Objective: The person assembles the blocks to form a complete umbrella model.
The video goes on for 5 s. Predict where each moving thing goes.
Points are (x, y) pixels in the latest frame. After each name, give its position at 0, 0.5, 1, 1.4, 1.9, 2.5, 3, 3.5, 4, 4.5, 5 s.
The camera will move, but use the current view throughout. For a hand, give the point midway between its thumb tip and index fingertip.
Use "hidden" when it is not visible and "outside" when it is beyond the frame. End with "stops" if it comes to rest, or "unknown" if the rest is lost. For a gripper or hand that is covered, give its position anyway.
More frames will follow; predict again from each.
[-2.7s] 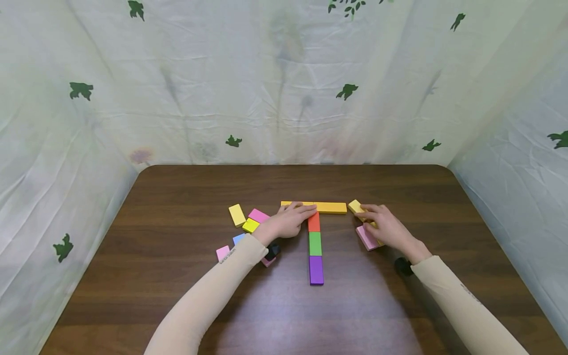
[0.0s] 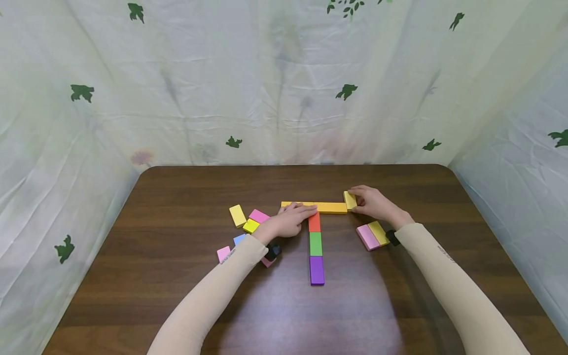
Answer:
pale yellow block: (379, 233) (379, 233) (379, 233) (377, 231) (378, 233) (378, 223) (376, 214) (369, 202) (362, 193) (355, 187) (348, 182)
right hand: (342, 200) (349, 201) (357, 214) (361, 228) (365, 233) (366, 223) (364, 212) (359, 200) (351, 191) (344, 186) (338, 180)

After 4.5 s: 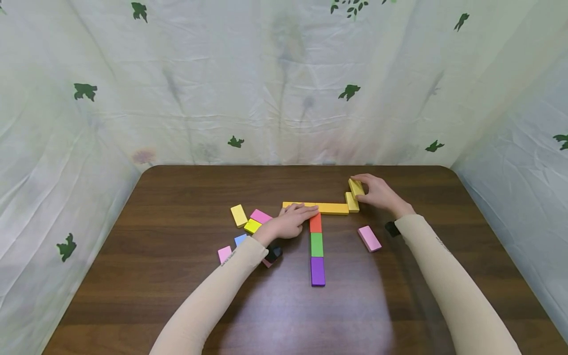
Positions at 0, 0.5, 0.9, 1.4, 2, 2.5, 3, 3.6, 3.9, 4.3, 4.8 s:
pale yellow block: (357, 188) (350, 183) (349, 181) stops

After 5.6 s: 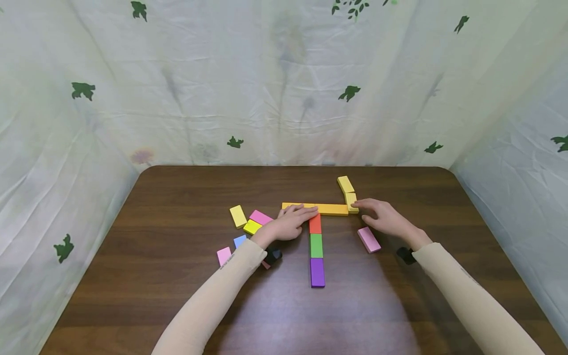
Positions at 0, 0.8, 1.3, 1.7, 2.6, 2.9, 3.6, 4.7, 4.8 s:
light pink block: (369, 240) (368, 239) (366, 236) (365, 232) (360, 222) (357, 211) (348, 191) (337, 176) (335, 176)
right hand: (350, 211) (353, 235) (352, 235) (351, 231) (350, 220) (346, 209) (339, 191) (328, 176) (326, 176)

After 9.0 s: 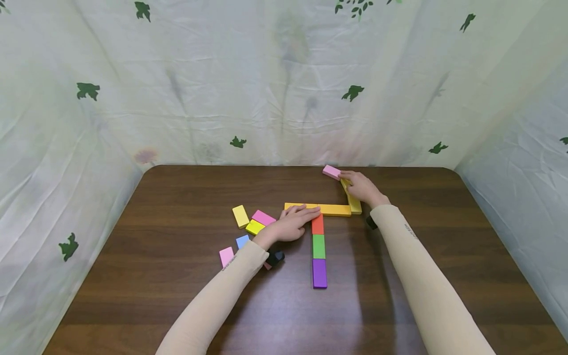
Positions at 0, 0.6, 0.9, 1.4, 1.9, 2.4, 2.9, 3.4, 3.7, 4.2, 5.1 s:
right hand: (335, 180) (336, 180) (339, 181) (341, 186) (341, 187) (339, 183) (334, 179) (334, 180) (336, 179) (339, 184) (321, 209)

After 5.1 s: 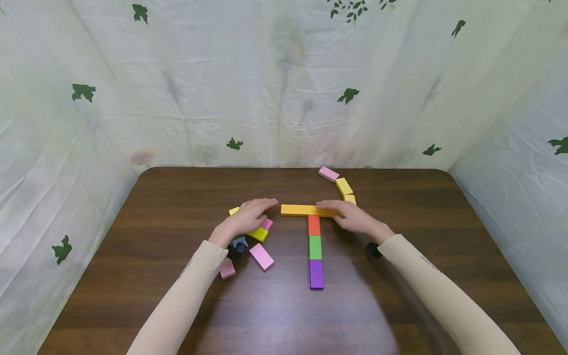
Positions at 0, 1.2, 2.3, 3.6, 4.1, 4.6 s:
pale yellow block: (234, 211) (238, 218) (236, 214) (282, 189) (289, 185) (297, 182)
left hand: (263, 209) (229, 217) (227, 213) (273, 188) (282, 185) (287, 182)

